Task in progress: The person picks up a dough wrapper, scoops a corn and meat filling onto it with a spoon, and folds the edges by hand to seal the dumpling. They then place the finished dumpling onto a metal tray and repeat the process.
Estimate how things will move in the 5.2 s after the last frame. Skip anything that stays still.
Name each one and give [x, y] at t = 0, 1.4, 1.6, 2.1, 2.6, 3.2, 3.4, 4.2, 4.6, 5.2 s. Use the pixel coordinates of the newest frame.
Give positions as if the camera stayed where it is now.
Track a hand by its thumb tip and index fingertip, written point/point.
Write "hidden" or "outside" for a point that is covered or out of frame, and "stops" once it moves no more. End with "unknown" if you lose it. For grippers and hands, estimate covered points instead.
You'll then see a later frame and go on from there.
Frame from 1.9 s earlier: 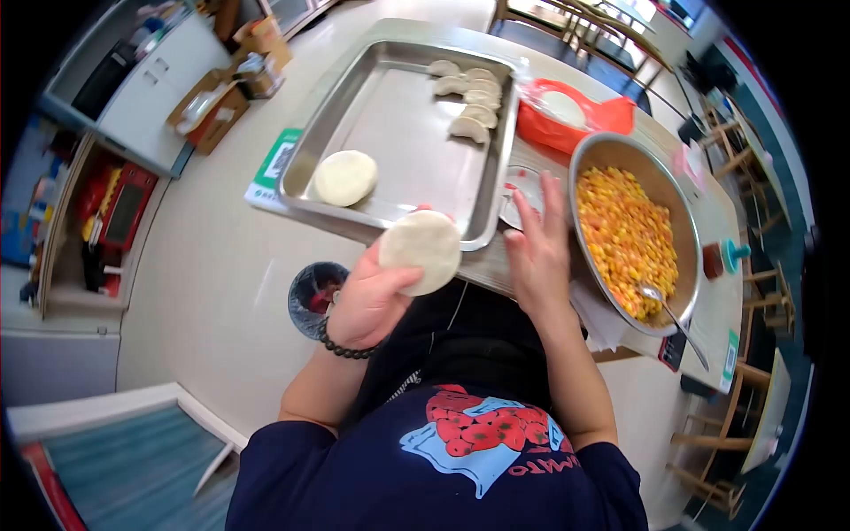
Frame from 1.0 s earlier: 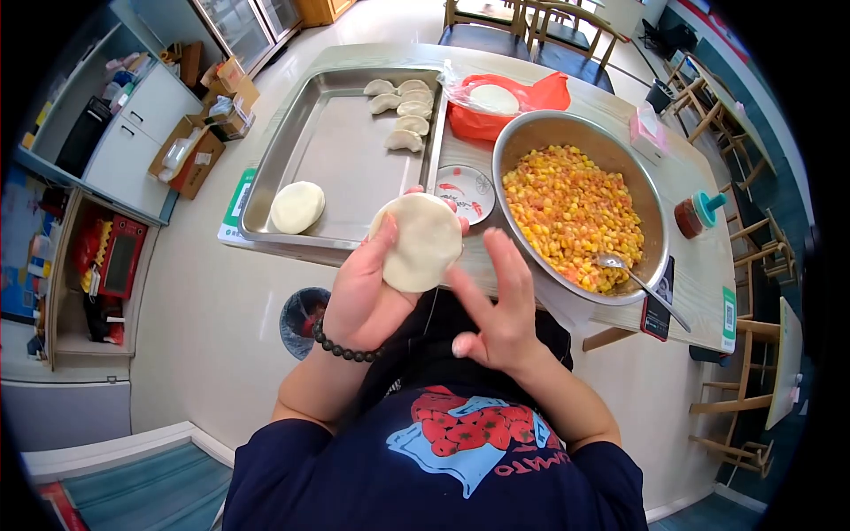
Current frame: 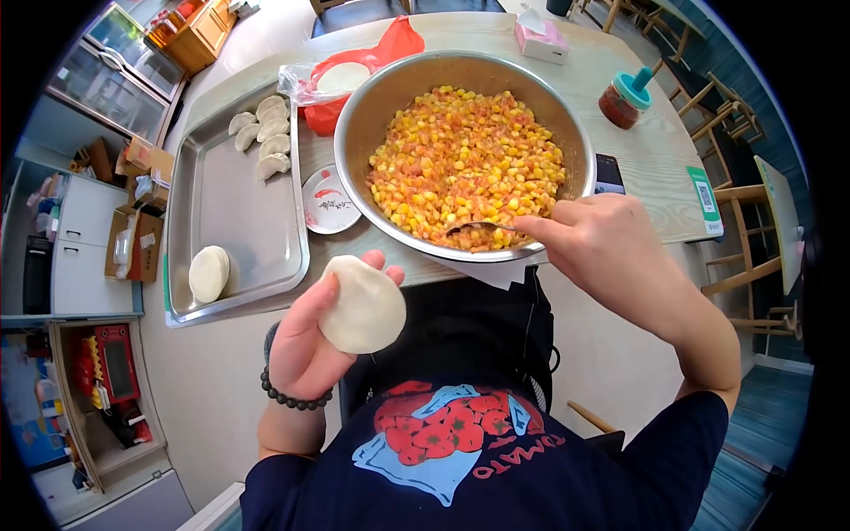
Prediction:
round dough wrapper / dumpling: [360, 305] [473, 300] [472, 303] [470, 310] [454, 302] [488, 232] [489, 209] [462, 134] [456, 128] [509, 228]
metal spoon: [505, 228] [524, 241] [518, 307] [522, 302] [525, 274] [548, 220] [562, 199] [574, 137] [575, 175] [578, 200]
left hand: [318, 278]/[363, 252] [448, 260]/[497, 259] [449, 258]/[500, 256] [445, 265]/[496, 271] [422, 251]/[485, 257] [428, 166]/[505, 171] [442, 160]/[508, 161] [417, 99]/[473, 92] [416, 95]/[467, 90] [522, 266]/[499, 207]
right hand: [562, 246]/[535, 223] [590, 271]/[553, 243] [576, 322]/[545, 301] [565, 333]/[541, 305] [593, 309]/[566, 288] [620, 247]/[594, 229] [628, 228]/[606, 203] [643, 186]/[625, 154] [628, 204]/[616, 187] [542, 254]/[566, 238]

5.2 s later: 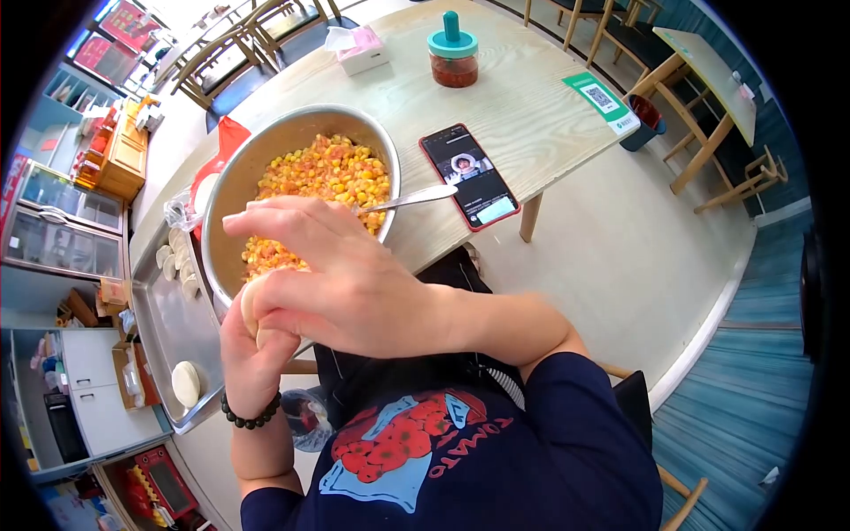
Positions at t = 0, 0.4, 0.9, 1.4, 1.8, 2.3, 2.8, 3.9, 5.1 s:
round dough wrapper / dumpling: [252, 305] [293, 307] [302, 304] [315, 311] [315, 319] [328, 323] [338, 322] [372, 314] [373, 310]
left hand: [289, 322]/[284, 273] [301, 332]/[286, 275] [320, 325]/[297, 274] [339, 349]/[336, 284] [320, 326]/[346, 300] [348, 326]/[354, 296] [355, 324]/[367, 295] [374, 318]/[391, 275] [359, 310]/[387, 271]
right hand: [274, 315]/[271, 299] [340, 322]/[351, 290] [344, 305]/[355, 279] [359, 316]/[360, 292] [362, 327]/[359, 306] [380, 334]/[381, 311] [379, 321]/[375, 306] [399, 304]/[399, 293] [389, 308]/[390, 290]

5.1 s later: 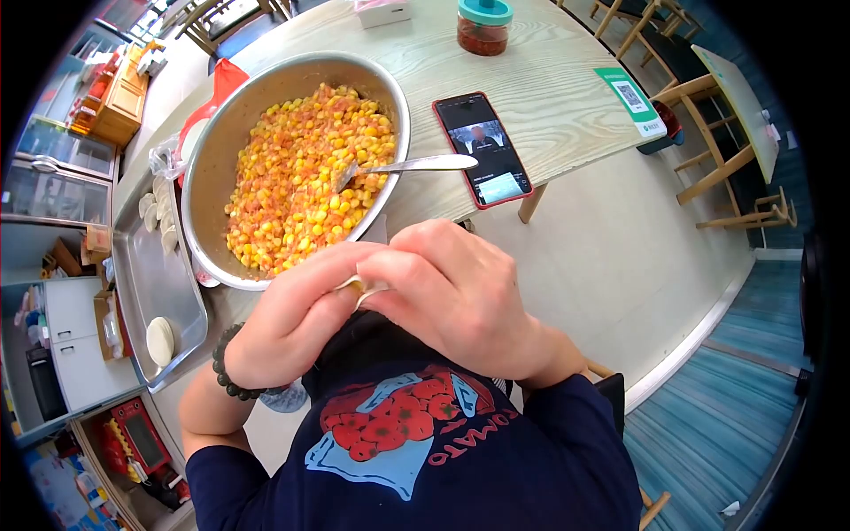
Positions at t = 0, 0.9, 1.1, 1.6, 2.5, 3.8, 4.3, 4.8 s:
round dough wrapper / dumpling: [361, 289] [372, 291] [372, 290] [371, 324] [312, 263] [325, 278] [334, 282] [345, 287]
left hand: [346, 287]/[381, 244] [353, 248]/[411, 248] [347, 249]/[409, 255] [348, 247]/[400, 266] [260, 214]/[308, 213] [274, 232]/[336, 230] [280, 237]/[354, 242] [284, 232]/[370, 236]
right hand: [380, 288]/[384, 271] [386, 281]/[379, 270] [386, 281]/[380, 270] [374, 299]/[363, 276] [364, 269]/[384, 236] [361, 270]/[370, 260] [347, 282]/[359, 273] [355, 299]/[360, 288]

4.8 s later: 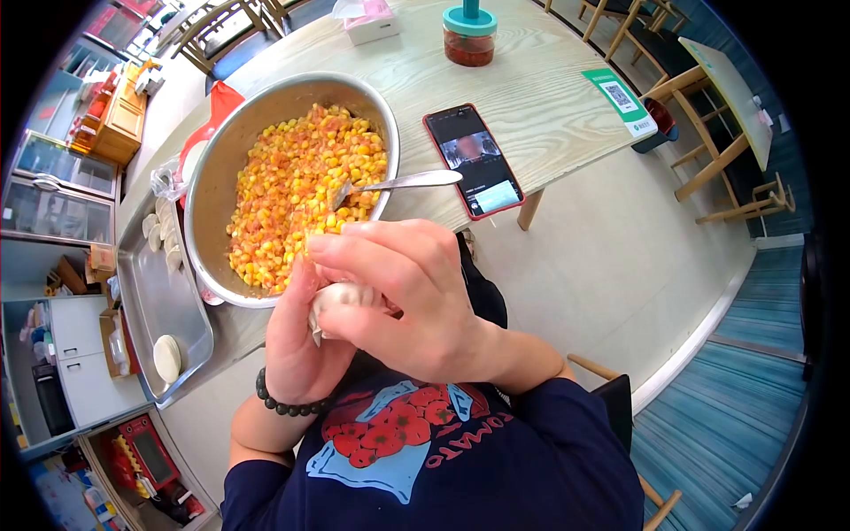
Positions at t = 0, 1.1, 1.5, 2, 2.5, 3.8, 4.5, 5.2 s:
round dough wrapper / dumpling: [340, 303] [185, 310] [156, 247] stops
round dough wrapper / dumpling: [166, 358] [166, 358] hidden hidden hidden [162, 361] [160, 387] [179, 388]
left hand: [282, 253]/[362, 254] [165, 314]/[190, 272] [150, 243]/[154, 242] [151, 250]/[150, 247] [149, 228]/[146, 238] [157, 365]/[159, 360] [139, 391]/[153, 357] [152, 378]/[171, 353]
right hand: [350, 314]/[354, 303] [360, 337]/[393, 246] [385, 289]/[405, 222] [441, 246]/[443, 219] [510, 240]/[505, 218] [472, 244]/[466, 214] [154, 386]/[143, 382] [184, 387]/[156, 384]

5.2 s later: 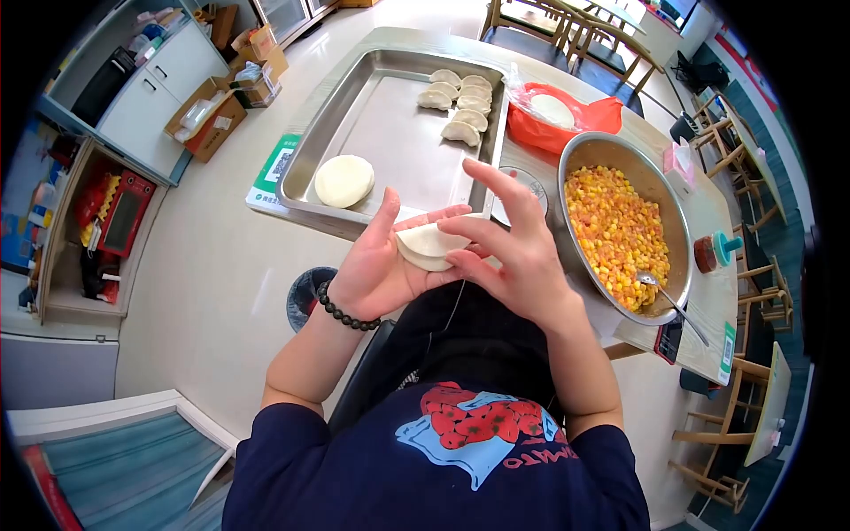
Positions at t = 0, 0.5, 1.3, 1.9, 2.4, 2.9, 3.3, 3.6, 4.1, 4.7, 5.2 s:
metal spoon: [671, 300] [671, 300] [671, 300] [671, 300] [671, 300] [667, 275] [648, 245] [626, 287] [643, 270] [671, 270] [687, 267]
round dough wrapper / dumpling: [433, 243] [438, 255] [443, 239] [492, 258] [535, 236] [573, 239] [569, 261] [586, 288] [617, 320] [663, 252] [660, 256]
left hand: [384, 189]/[464, 208] [399, 216]/[464, 236] [451, 269]/[465, 220] [468, 215]/[504, 217] [523, 203]/[551, 191] [573, 227]/[574, 210] [567, 232]/[574, 217] [580, 246]/[597, 251] [624, 281]/[631, 296] [651, 208]/[679, 227] [660, 211]/[677, 233]
right hand: [462, 256]/[455, 219] [448, 217]/[448, 211] [441, 293]/[440, 237] [519, 308]/[530, 232] [541, 365]/[557, 311] [701, 289]/[694, 278] [675, 269]/[669, 256] [663, 316]/[659, 300] [677, 284]/[659, 279] [699, 308]/[702, 284] [713, 308]/[713, 287]

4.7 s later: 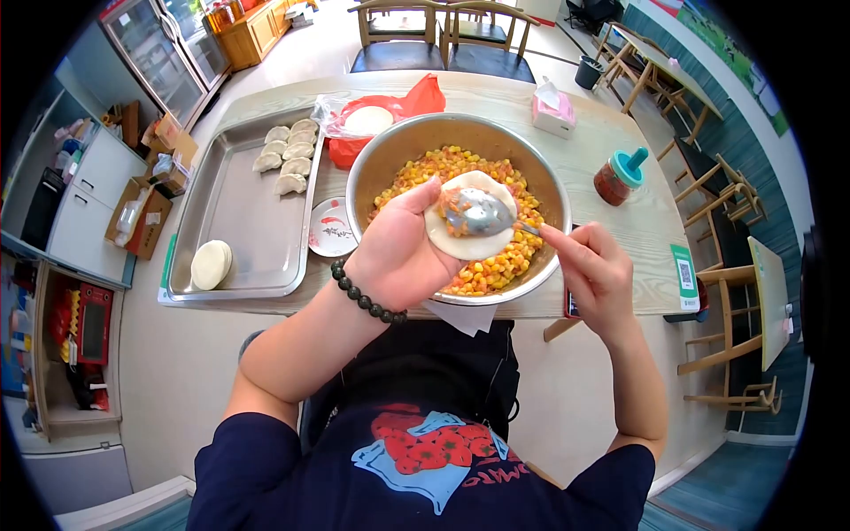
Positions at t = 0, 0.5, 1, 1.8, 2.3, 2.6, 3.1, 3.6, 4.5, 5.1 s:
metal spoon: [523, 226] [542, 214] [521, 254] [538, 252] [545, 260] stops
round dough wrapper / dumpling: [470, 216] [464, 224] [390, 276] [434, 245] [480, 279] [493, 280] [519, 316] [543, 341] [528, 346] [532, 345]
left hand: [431, 178]/[484, 177] [435, 176]/[487, 185] [352, 221]/[413, 221] [402, 196]/[456, 202] [501, 314]/[509, 263] [508, 310]/[517, 247] [524, 348]/[535, 281] [554, 339]/[551, 330] [544, 355]/[552, 342] [543, 350]/[552, 335]
right hand: [567, 255]/[548, 227] [582, 248]/[562, 224] [578, 269]/[555, 252] [567, 269]/[556, 239] [504, 292]/[504, 277] [519, 306]/[545, 293] [543, 328]/[568, 320] [546, 365]/[570, 355] [543, 363]/[566, 348] [547, 354]/[568, 346]

